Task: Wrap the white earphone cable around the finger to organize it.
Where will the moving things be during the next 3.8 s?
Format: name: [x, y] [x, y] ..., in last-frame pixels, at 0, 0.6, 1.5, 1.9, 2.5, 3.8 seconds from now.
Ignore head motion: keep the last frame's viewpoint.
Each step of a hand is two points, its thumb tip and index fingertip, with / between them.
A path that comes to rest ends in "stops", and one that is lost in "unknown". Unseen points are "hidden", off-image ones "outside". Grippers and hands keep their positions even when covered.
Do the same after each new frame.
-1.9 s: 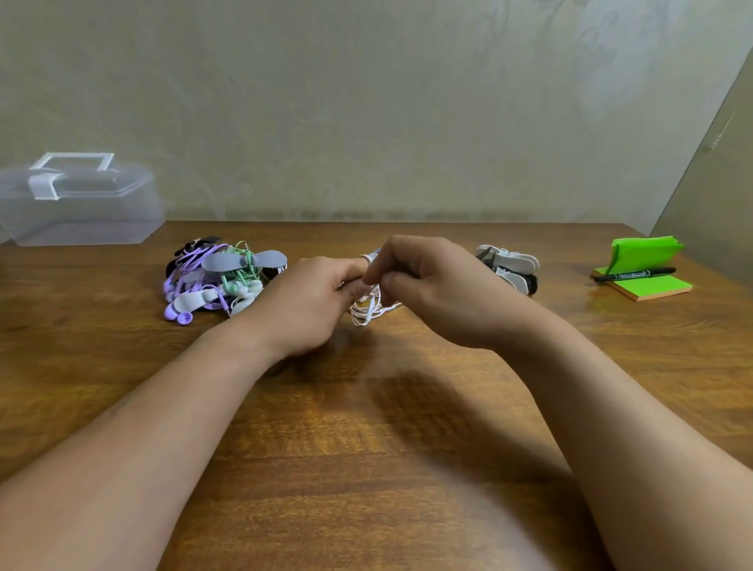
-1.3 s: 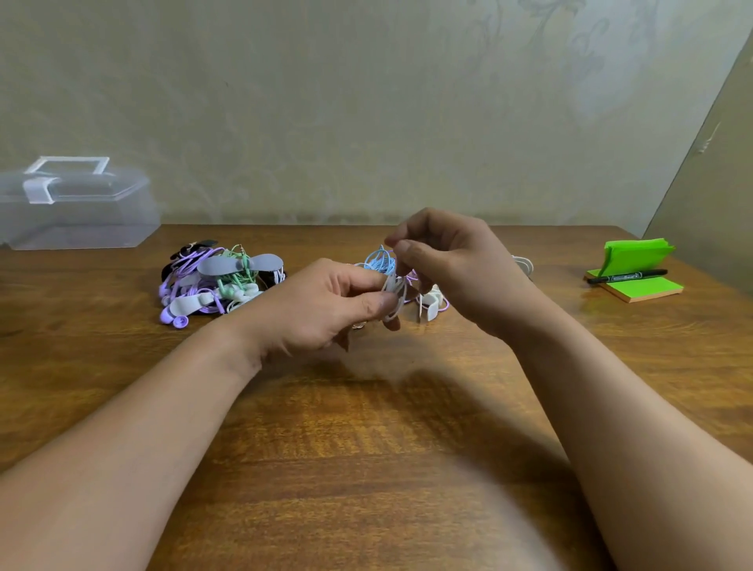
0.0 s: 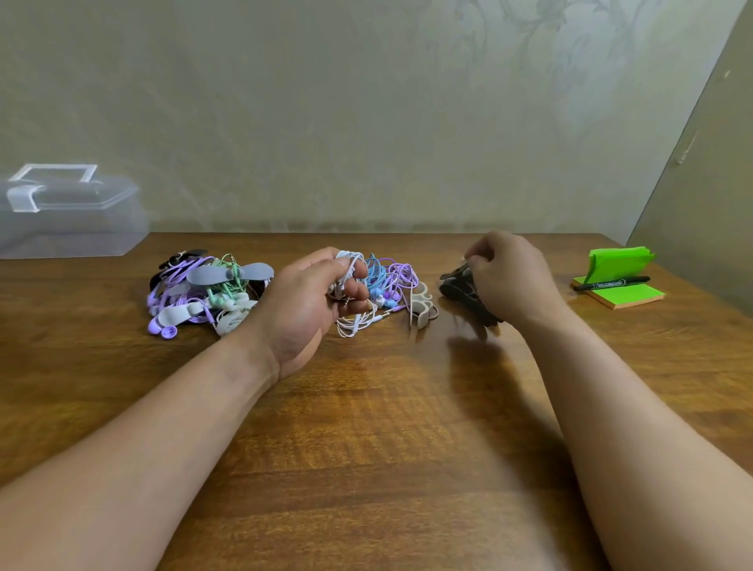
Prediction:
white earphones: [347, 271] [353, 280] [348, 255] [329, 244] [330, 254] [345, 259]
black cable tie: [461, 283] [456, 276] [372, 278] [352, 257] [358, 274] [370, 262]
left hand: [345, 268]/[361, 275] [353, 273]/[367, 289] [369, 252]/[379, 258] [339, 242]/[353, 262] [327, 246]/[328, 274] [379, 273]/[370, 268]
right hand: [479, 256]/[465, 257] [480, 261]/[482, 233] [372, 249]/[378, 243] [368, 262]/[356, 256] [362, 274]/[360, 287] [375, 242]/[366, 264]

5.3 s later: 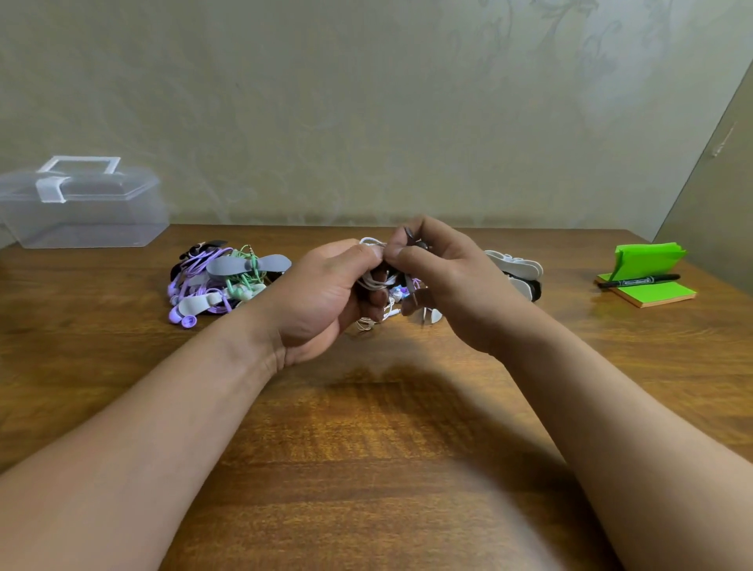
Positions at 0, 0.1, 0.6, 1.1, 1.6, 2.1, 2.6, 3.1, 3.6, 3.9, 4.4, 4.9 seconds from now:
white earphones: [374, 265] [377, 266] [372, 284] [375, 281] [360, 278] [375, 279] [383, 270] [371, 276] [372, 279] [385, 269] [376, 265] [382, 274]
black cable tie: [393, 268] [396, 269] [403, 267] [407, 270] [368, 269] [386, 273] [378, 251] [377, 264] [382, 275] [384, 257] [382, 253] [385, 260]
left hand: [381, 252]/[399, 257] [383, 251]/[399, 262] [381, 270]/[402, 280] [385, 264]/[399, 275] [363, 266]/[377, 276] [373, 263]/[389, 276] [374, 262]/[397, 252] [361, 256]/[390, 259] [371, 263]/[393, 260] [379, 265]/[404, 256] [363, 249]/[388, 243] [377, 260]/[381, 231]
right hand: [391, 252]/[397, 260] [392, 253]/[399, 260] [383, 277]/[396, 274] [383, 275]/[397, 273] [385, 279]/[378, 274] [382, 284]/[407, 271] [392, 261]/[404, 255] [389, 270]/[396, 264] [392, 292]/[395, 274] [396, 255]/[405, 258] [397, 254]/[397, 253] [395, 251]/[397, 253]

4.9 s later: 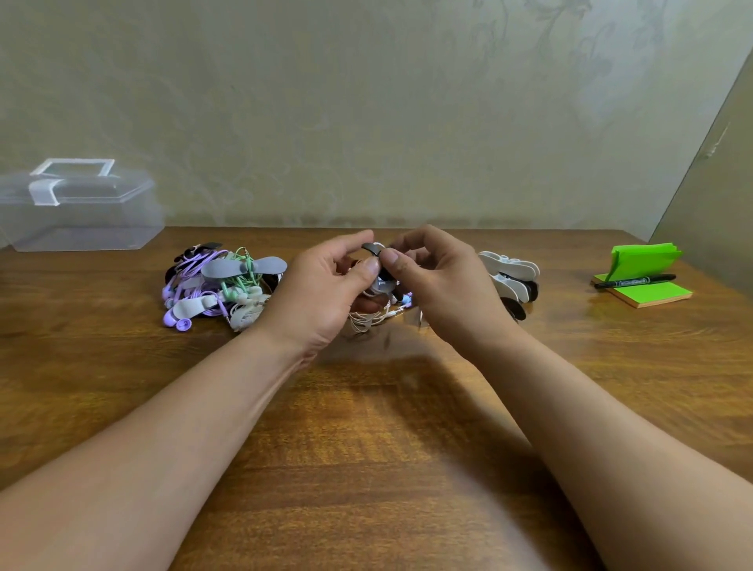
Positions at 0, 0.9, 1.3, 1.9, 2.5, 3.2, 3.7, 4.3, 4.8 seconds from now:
white earphones: [376, 276] [361, 273] [361, 276] [346, 270] [354, 285] [359, 281] [364, 293] [364, 275] [364, 270]
black cable tie: [379, 261] [375, 255] [378, 263] [364, 255] [370, 268] [368, 277] [371, 288] [378, 275] [389, 284]
left hand: [371, 262]/[375, 232] [355, 244]/[371, 256] [359, 245]/[375, 257] [347, 240]/[356, 250] [373, 252]/[384, 263] [361, 258]/[377, 273] [364, 277]/[385, 283] [395, 285]/[391, 272] [387, 288]/[388, 263]
right hand: [389, 253]/[391, 255] [400, 282]/[381, 252] [390, 269]/[385, 274] [395, 266]/[395, 266] [390, 279]/[388, 278] [384, 291]/[385, 283] [377, 288]/[383, 274] [387, 270]/[394, 270] [394, 275]/[406, 278]

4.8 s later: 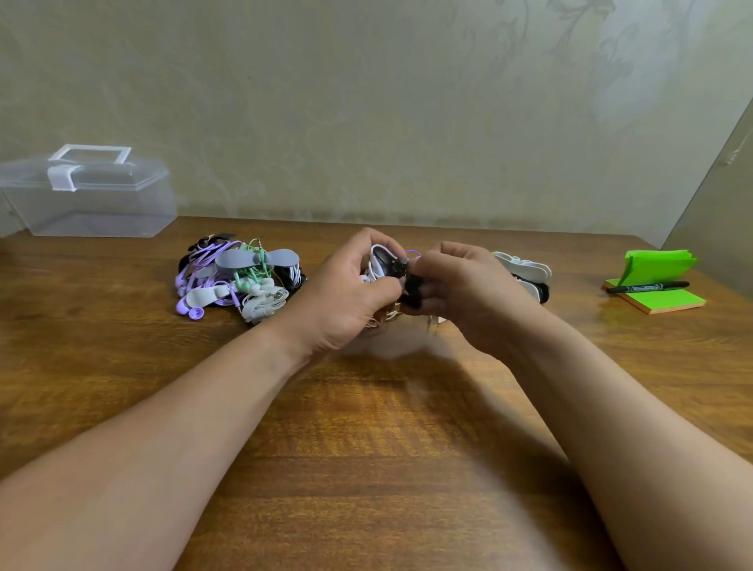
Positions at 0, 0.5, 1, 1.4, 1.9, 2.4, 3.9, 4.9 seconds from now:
white earphones: [380, 265] [383, 270] [387, 268] [384, 275] [385, 297] [356, 268] [255, 238] [255, 238]
black cable tie: [404, 280] [409, 288] [395, 264] [390, 277] [402, 284] [381, 260] hidden [243, 229]
pinkish-white earphones: [377, 306] [377, 306] [377, 306] [377, 306] [377, 306] [377, 306] [377, 306] [355, 245]
left hand: [401, 284]/[403, 259] [395, 296]/[405, 257] [377, 253]/[413, 251] [376, 257]/[410, 257] [398, 273]/[416, 279] [368, 254]/[370, 265] [319, 204]/[324, 202] [358, 229]/[373, 222]
right hand: [409, 271]/[421, 274] [406, 283]/[401, 269] [404, 247]/[411, 260] [402, 251]/[410, 262] [400, 251]/[416, 274] [409, 243]/[397, 251] [439, 252]/[416, 251] [418, 243]/[380, 231]

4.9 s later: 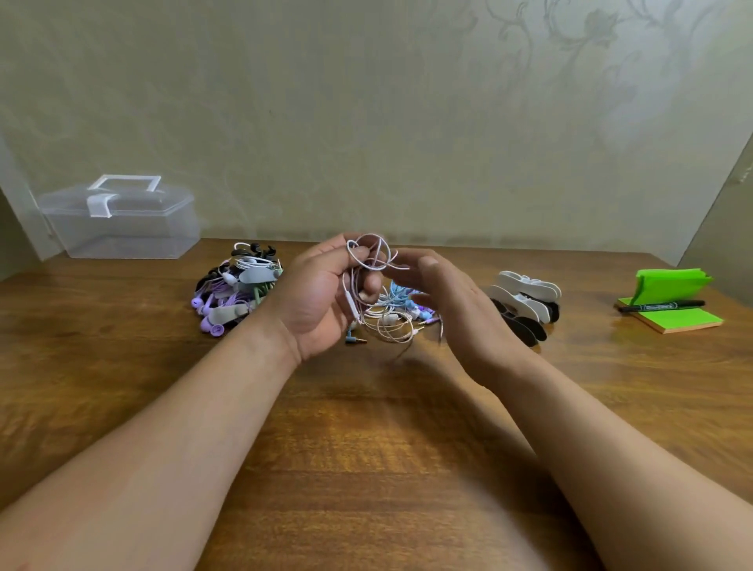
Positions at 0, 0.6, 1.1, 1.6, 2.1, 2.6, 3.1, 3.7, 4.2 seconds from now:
pinkish-white earphones: [366, 268] [347, 265] [390, 299] [358, 286] [392, 325] [361, 313] [366, 309] [376, 349] [346, 366]
left hand: [369, 253]/[383, 246] [306, 231]/[306, 234] [387, 254]/[381, 294] [354, 245]/[356, 274] [386, 258]/[397, 301] [358, 233]/[380, 261] [353, 235]/[381, 245] [409, 257]/[408, 306] [401, 289]/[388, 310]
right hand: [425, 265]/[389, 254] [423, 267]/[425, 283] [431, 283]/[411, 277] [431, 283]/[408, 276] [395, 285]/[406, 300] [387, 312]/[406, 356] [360, 329]/[385, 327] [434, 250]/[424, 280] [430, 252]/[406, 275]

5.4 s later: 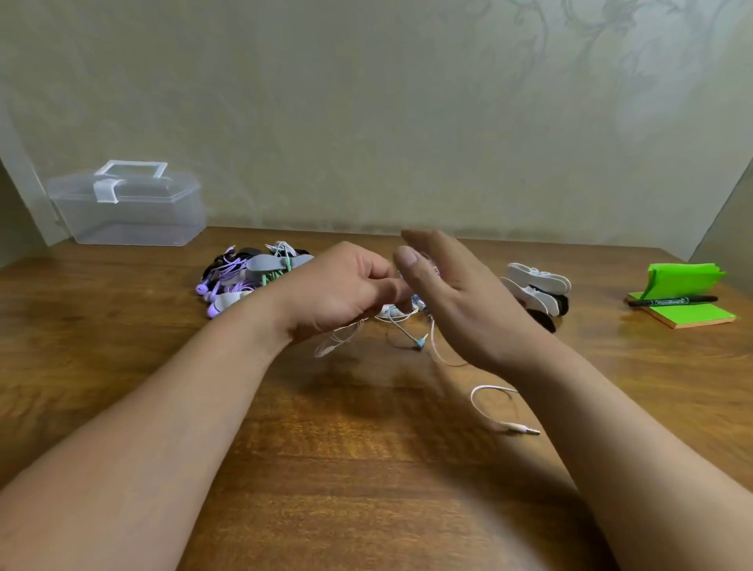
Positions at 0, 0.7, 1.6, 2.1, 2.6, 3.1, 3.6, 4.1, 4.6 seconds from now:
pinkish-white earphones: [388, 324] [386, 292] [396, 320] [406, 331] [418, 349] [420, 350] [427, 342] [425, 319] [413, 327]
left hand: [407, 287]/[403, 309] [384, 232]/[387, 257] [413, 273]/[393, 301] [405, 255]/[407, 280] [401, 273]/[407, 298] [399, 278]/[407, 296] [419, 297]/[432, 309] [426, 275]/[454, 239] [408, 278]/[427, 247]
right hand: [404, 255]/[401, 242] [432, 280]/[417, 277] [412, 248]/[400, 293] [441, 282]/[425, 299] [450, 263]/[457, 293] [432, 252]/[437, 282] [464, 232]/[459, 262] [447, 254]/[433, 274] [419, 272]/[430, 293]

